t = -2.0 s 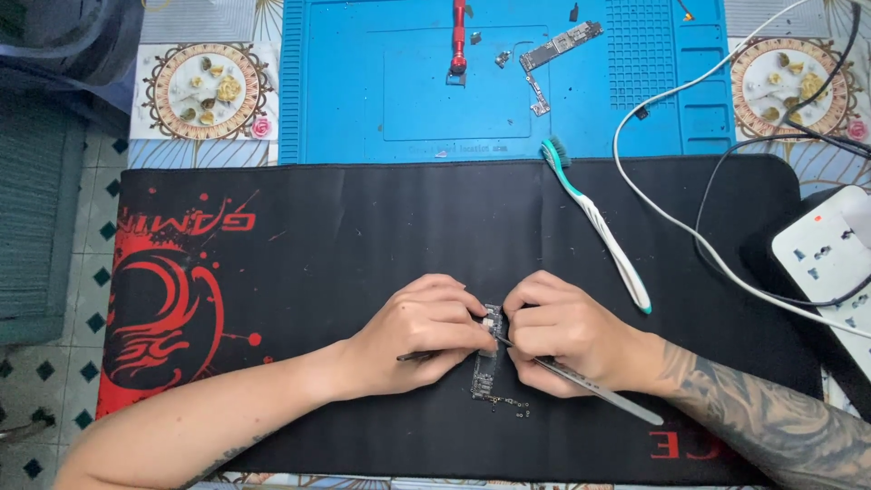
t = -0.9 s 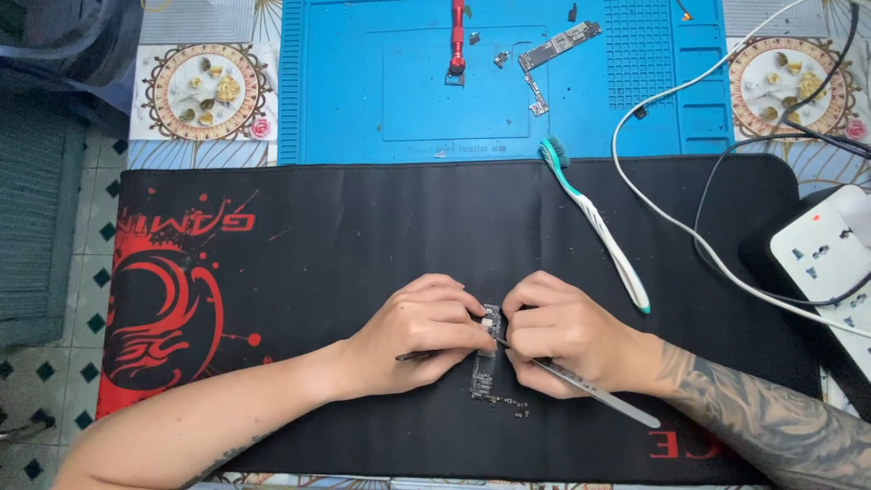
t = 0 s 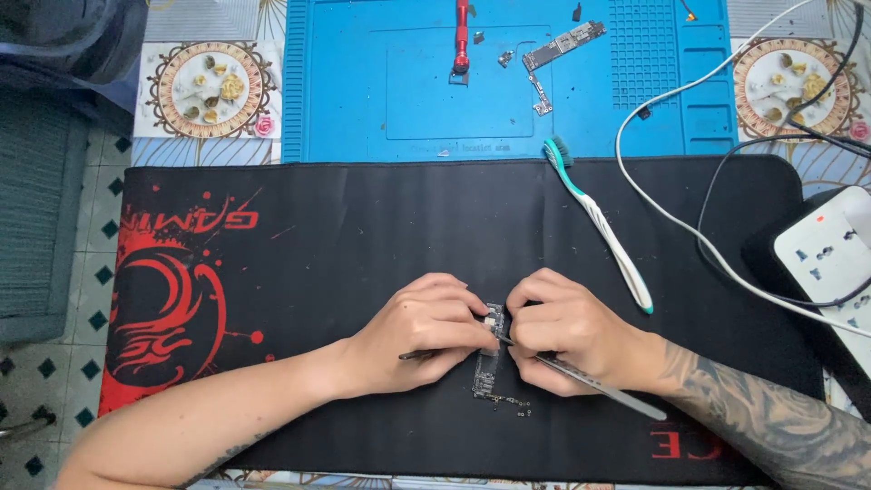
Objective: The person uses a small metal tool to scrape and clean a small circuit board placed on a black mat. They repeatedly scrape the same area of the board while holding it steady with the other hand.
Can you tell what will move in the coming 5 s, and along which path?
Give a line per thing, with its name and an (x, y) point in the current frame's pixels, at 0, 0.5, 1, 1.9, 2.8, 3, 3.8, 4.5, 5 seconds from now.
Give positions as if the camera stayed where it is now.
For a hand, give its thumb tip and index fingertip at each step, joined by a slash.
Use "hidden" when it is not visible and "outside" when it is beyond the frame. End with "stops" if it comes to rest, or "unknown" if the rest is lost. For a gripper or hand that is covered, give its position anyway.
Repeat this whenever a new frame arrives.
metal scalpel scraper: (582, 377) (581, 382) (585, 377) (598, 343) (592, 353) (594, 352) (583, 349) (584, 351) (588, 354)
left hand: (479, 339)/(498, 347) (479, 340)/(498, 347) (480, 338)/(500, 346) (481, 338)/(500, 346) (482, 337)/(500, 344) (483, 335)/(502, 342) (482, 323)/(504, 327) stops
right hand: (511, 344)/(535, 363) (512, 342)/(537, 362) (510, 341)/(537, 363) (522, 320)/(536, 334) (521, 323)/(539, 344) (524, 319)/(540, 341) stops

